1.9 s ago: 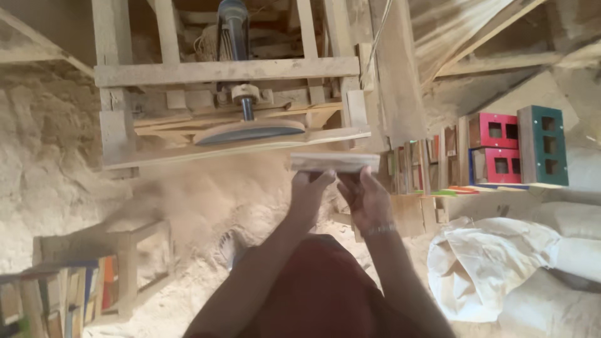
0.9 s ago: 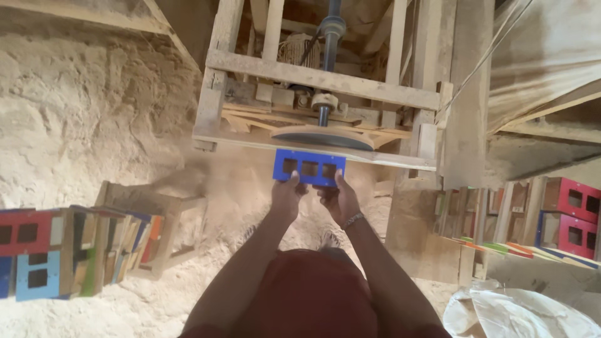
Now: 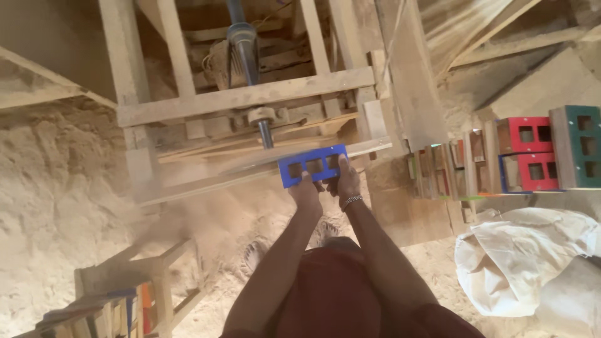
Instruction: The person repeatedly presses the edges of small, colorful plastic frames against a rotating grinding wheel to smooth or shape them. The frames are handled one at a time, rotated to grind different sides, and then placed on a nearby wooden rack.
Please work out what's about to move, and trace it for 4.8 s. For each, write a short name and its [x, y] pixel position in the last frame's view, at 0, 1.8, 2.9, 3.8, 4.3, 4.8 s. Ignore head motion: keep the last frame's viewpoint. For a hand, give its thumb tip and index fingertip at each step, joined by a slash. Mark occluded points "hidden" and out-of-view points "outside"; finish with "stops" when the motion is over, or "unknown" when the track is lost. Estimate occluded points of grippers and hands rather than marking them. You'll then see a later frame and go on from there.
dark blue three-hole frame: [314, 166] hidden [562, 140] stops
red three-hole frame: outside outside [278, 223] [230, 183] [277, 176] [344, 161]
left hand: [305, 170]/[307, 168] [184, 288]/[161, 294] [319, 263]/[301, 252] [220, 191]/[225, 195] [269, 181]/[269, 179] [337, 162]/[335, 162]
right hand: [343, 156]/[331, 168] [401, 153]/[411, 140] [306, 247]/[297, 235] [262, 176]/[256, 195] [308, 161]/[302, 181] [375, 145]/[369, 163]

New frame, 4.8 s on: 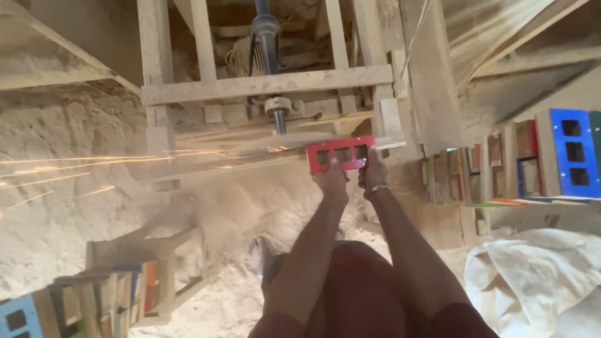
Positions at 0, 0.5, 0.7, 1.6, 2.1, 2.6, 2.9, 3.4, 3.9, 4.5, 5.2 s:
red three-hole frame: [341, 155] [318, 238] [274, 216] [287, 181] [329, 174] [259, 200] [229, 174] [267, 160] [335, 152] [308, 218] [279, 184]
left hand: [335, 157]/[334, 157] [306, 234]/[299, 217] [268, 210]/[274, 205] [282, 174]/[285, 182] [327, 166]/[325, 172] [248, 203]/[247, 193] [215, 180]/[217, 173] [257, 170]/[253, 164] [325, 157]/[320, 153] [300, 213]/[302, 206] [270, 178]/[274, 187]
right hand: [374, 142]/[367, 160] [326, 220]/[337, 215] [282, 200]/[283, 203] [300, 168]/[299, 184] [339, 162]/[338, 168] [299, 193]/[299, 195] [266, 167]/[258, 183] [302, 154]/[296, 173] [369, 145]/[360, 161] [318, 198]/[321, 199] [287, 170]/[292, 175]

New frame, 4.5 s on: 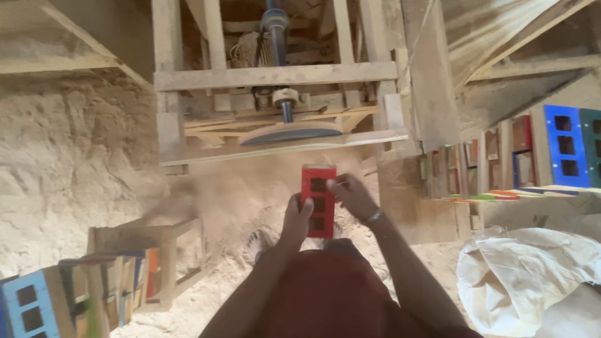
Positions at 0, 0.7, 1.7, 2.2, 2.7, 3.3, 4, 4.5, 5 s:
red three-hole frame: [318, 202] [292, 173] [314, 198] [287, 162] [277, 144] [325, 138] [475, 191] outside hidden
left hand: [310, 198]/[311, 193] [281, 166]/[284, 176] [322, 198]/[325, 196] [268, 169]/[276, 162] [268, 146]/[273, 147] [317, 139]/[319, 138] [428, 187]/[431, 177] [291, 207]/[297, 202] [166, 259]/[165, 264]
right hand: [329, 183]/[331, 185] [297, 160]/[301, 166] [329, 203]/[333, 186] [316, 163]/[304, 161] [302, 138]/[295, 144] [353, 134]/[347, 134] [497, 219]/[495, 209] [570, 121]/[588, 122] [439, 119]/[454, 112]

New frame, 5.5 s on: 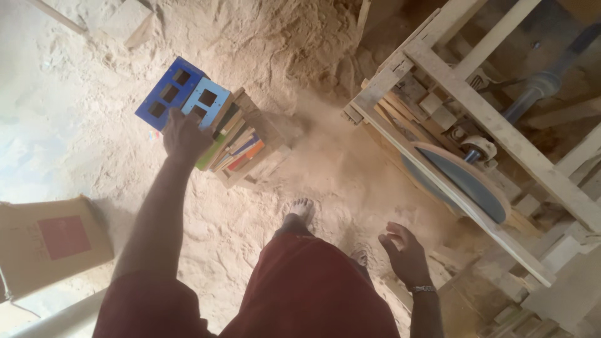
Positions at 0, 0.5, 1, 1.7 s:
light blue three-hole frame: [201, 109] [352, 211] [399, 247] [411, 204]
left hand: [211, 130]/[198, 121] [362, 219]/[367, 225] [396, 245]/[396, 247] [408, 197]/[409, 198]
right hand: [382, 239]/[390, 226] [381, 272]/[401, 242] [444, 289]/[435, 278] [460, 228]/[437, 233]

